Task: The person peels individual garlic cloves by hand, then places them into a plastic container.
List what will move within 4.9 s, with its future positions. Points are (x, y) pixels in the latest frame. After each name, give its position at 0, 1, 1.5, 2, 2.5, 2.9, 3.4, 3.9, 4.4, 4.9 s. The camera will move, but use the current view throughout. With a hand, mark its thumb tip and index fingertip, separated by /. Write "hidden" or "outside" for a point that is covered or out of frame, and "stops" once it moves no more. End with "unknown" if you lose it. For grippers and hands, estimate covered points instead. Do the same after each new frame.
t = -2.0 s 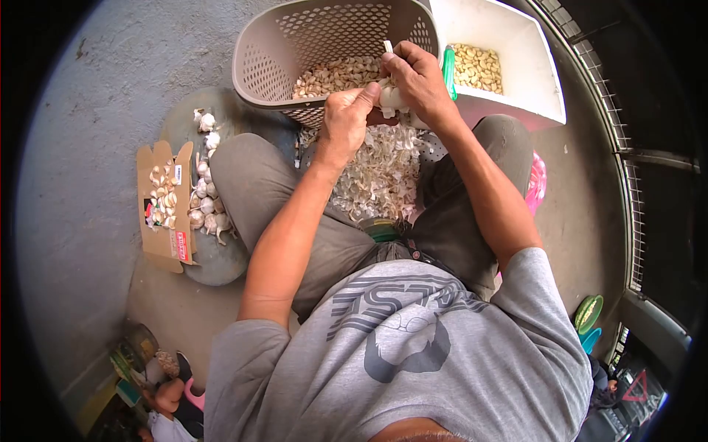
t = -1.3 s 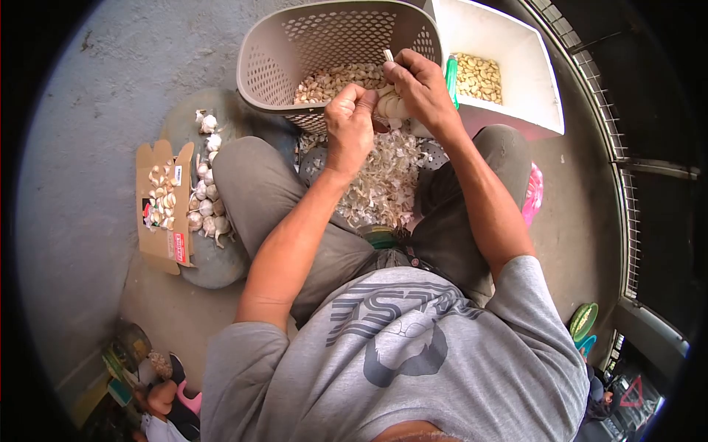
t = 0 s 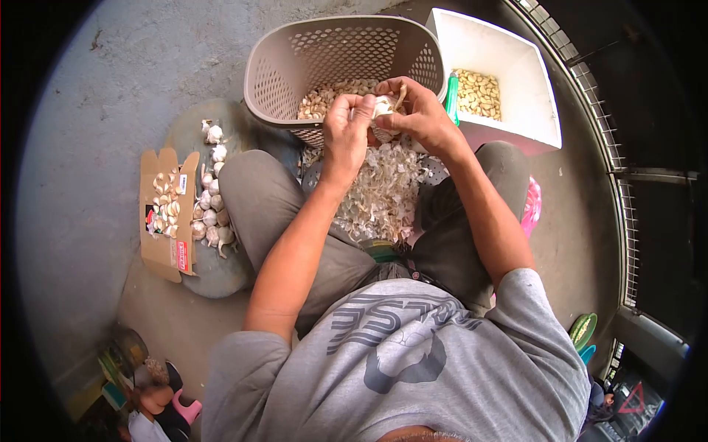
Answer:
green-handled knife: (452, 95) (455, 91) (460, 106) (468, 104) (455, 91) (464, 101) (459, 97) stops
left hand: (368, 100)/(372, 107) (367, 106)/(373, 99) (376, 114)/(383, 95) (414, 132)/(383, 90) (392, 130)/(382, 101) (391, 135)/(390, 105) (385, 128)/(374, 95) (384, 129)/(380, 100) (379, 128)/(377, 97) (377, 115)/(369, 91)
right hand: (379, 117)/(380, 92) (388, 122)/(381, 98) (387, 100)/(394, 103) (397, 85)/(394, 96) (391, 110)/(392, 102) (392, 115)/(402, 110) (399, 130)/(398, 124) (392, 113)/(398, 115) (388, 108)/(397, 113) (389, 123)/(397, 128)

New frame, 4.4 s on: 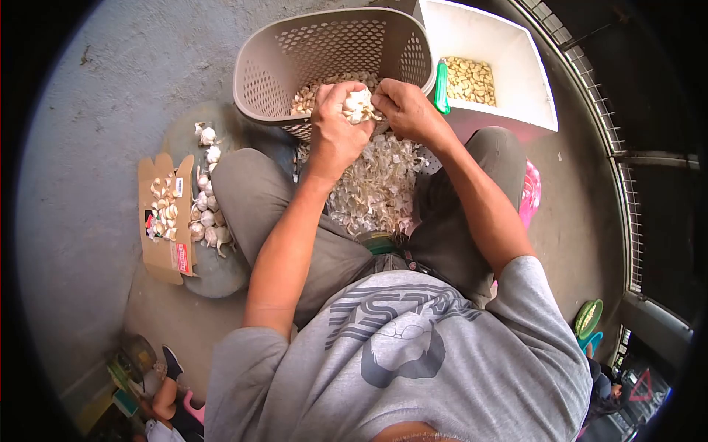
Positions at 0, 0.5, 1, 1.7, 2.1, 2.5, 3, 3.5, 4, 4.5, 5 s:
garlic bulb with stem: (358, 105) (357, 102) (361, 102) (362, 103) (359, 97) hidden hidden hidden hidden (390, 141) (382, 164)
left hand: (365, 119)/(360, 87) (362, 106)/(353, 82) (376, 113)/(363, 88) (364, 104)/(360, 85) (357, 92)/(361, 79) outside (504, 1)/outside unknown
right hand: (373, 97)/(383, 102) (376, 113)/(384, 118) (381, 104)/(381, 97) (393, 91)/(393, 86) (377, 90)/(377, 86) (283, 171)/(269, 178) (340, 249)/(315, 255) (357, 233)/(338, 238) (337, 246)/(312, 254) (387, 164)/(402, 101) (384, 180)/(384, 140)

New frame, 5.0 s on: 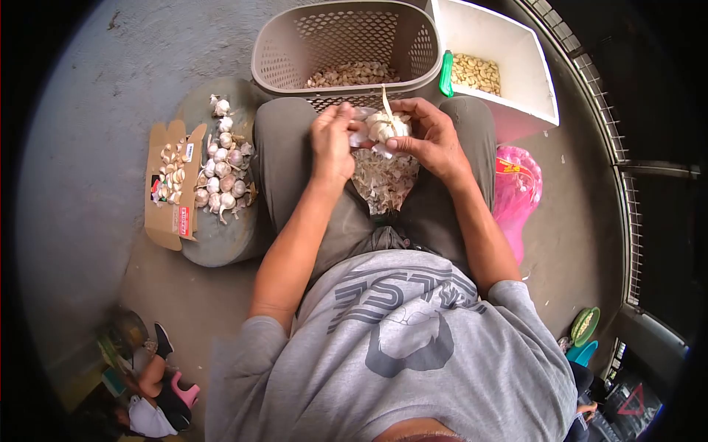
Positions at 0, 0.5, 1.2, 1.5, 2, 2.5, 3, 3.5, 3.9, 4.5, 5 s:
garlic bulb with stem: (386, 127) (389, 124) (381, 128) (379, 120) (356, 113) (388, 121) (371, 123) (350, 39) (357, 21) (339, 23) (353, 32)
left hand: (352, 103)/(362, 110) (394, 126)/(383, 108) (368, 107)/(378, 111) (372, 100)/(379, 108) (334, 85)/(362, 100) (369, 95)/(391, 116) (357, 90)/(379, 106) (342, 18)/(352, 25) (347, 3)/(361, 9) (338, 1)/(344, 7) (365, 11)/(364, 18)
right hand: (387, 140)/(389, 107) (394, 139)/(388, 103) (390, 142)/(381, 108) (382, 135)/(379, 102) (382, 131)/(382, 102) (400, 102)/(401, 111) (364, 119)/(374, 105) (354, 15)/(359, 27) (380, 1)/(365, 12) (366, 19)/(361, 7) (370, 20)/(368, 16)

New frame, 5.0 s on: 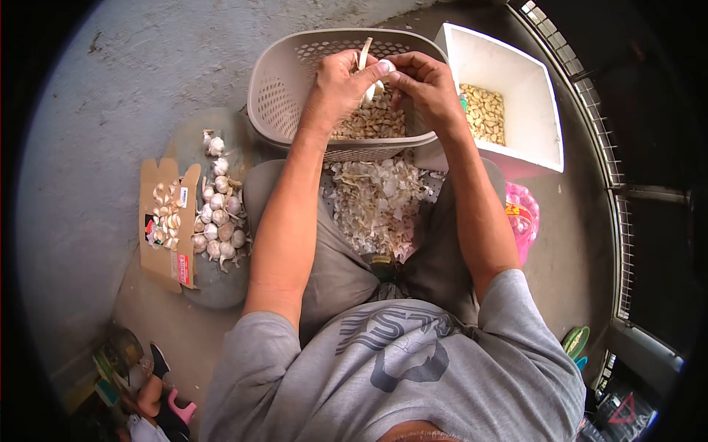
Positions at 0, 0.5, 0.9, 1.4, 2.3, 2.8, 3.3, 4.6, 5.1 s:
garlic bulb with stem: (368, 87) (369, 93) (364, 90) (375, 100) (374, 102) (382, 107) (367, 92) (374, 99) (382, 89)
garlic clove: hidden hidden hidden hidden hidden (390, 90) (405, 70) hidden hidden
left hand: (384, 64)/(382, 69) (377, 55)/(387, 64) (367, 51)/(376, 61) (390, 56)/(393, 81) (364, 63)/(377, 67) (381, 61)/(388, 73) (361, 54)/(366, 65) (365, 57)/(379, 75) (373, 62)/(380, 73)
right hand: (389, 73)/(385, 65) (392, 65)/(391, 74) (397, 143)/(390, 131) (386, 76)/(391, 76) (379, 67)/(388, 70) (392, 82)/(388, 70) (408, 71)/(405, 65) (373, 75)/(389, 83) (393, 58)/(387, 74)

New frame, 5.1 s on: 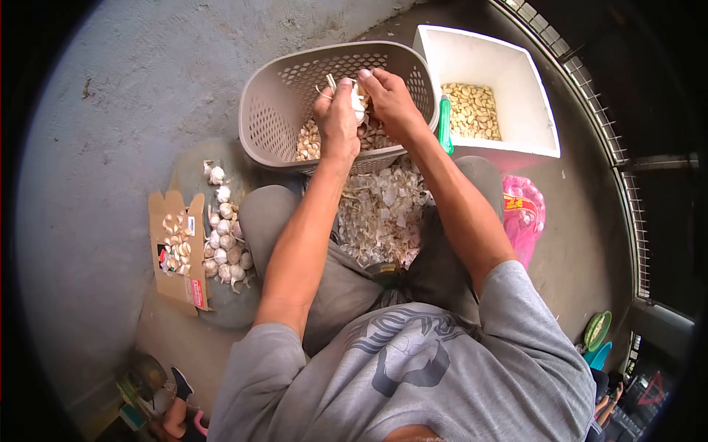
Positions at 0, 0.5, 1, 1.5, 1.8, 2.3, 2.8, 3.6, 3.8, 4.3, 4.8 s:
garlic bulb with stem: (357, 104) (354, 109) (349, 111) (349, 111) (349, 107) (346, 105) (348, 115) (357, 111) (353, 111) (339, 102) (338, 105)
garlic clove: hidden hidden (377, 80) (371, 85) (370, 88) (368, 97) (373, 102) hidden hidden hidden hidden
left hand: (344, 79)/(353, 89) (352, 82)/(354, 88) (356, 80)/(359, 87) (361, 90)/(363, 93) (359, 92)/(359, 99) (358, 97)/(353, 102) (352, 80)/(356, 102) (341, 72)/(358, 85) (343, 80)/(353, 89) (331, 75)/(335, 83) (352, 95)/(348, 91)
right hand: (362, 72)/(360, 88) (372, 68)/(370, 74) (374, 82)/(365, 70) (367, 90)/(361, 74) (366, 94)/(357, 82) (363, 102)/(356, 90) (376, 89)/(371, 80) (354, 86)/(366, 94) (353, 88)/(362, 89) (362, 84)/(348, 87) (366, 82)/(355, 81)

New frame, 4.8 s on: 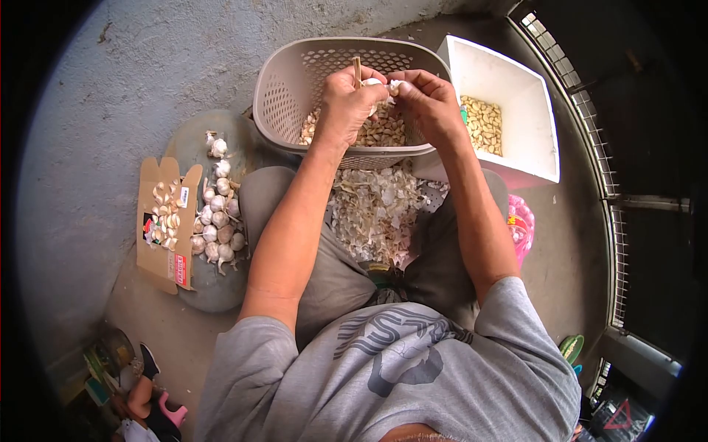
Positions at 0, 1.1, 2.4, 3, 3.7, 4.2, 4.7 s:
garlic bulb with stem: (372, 95) (381, 101) (375, 104) (375, 102) (375, 109) (375, 113) (382, 123)
left hand: (388, 88)/(384, 83) (399, 84)/(393, 90) (390, 85)/(389, 90) (380, 86)/(379, 91) (386, 81)/(377, 96) (378, 86)/(373, 96) (393, 88)/(386, 105)
right hand: (405, 78)/(393, 76) (404, 77)/(395, 81) (402, 85)/(390, 81) (391, 88)/(383, 79) (392, 87)/(384, 79) (391, 89)/(382, 87) (412, 84)/(403, 78)

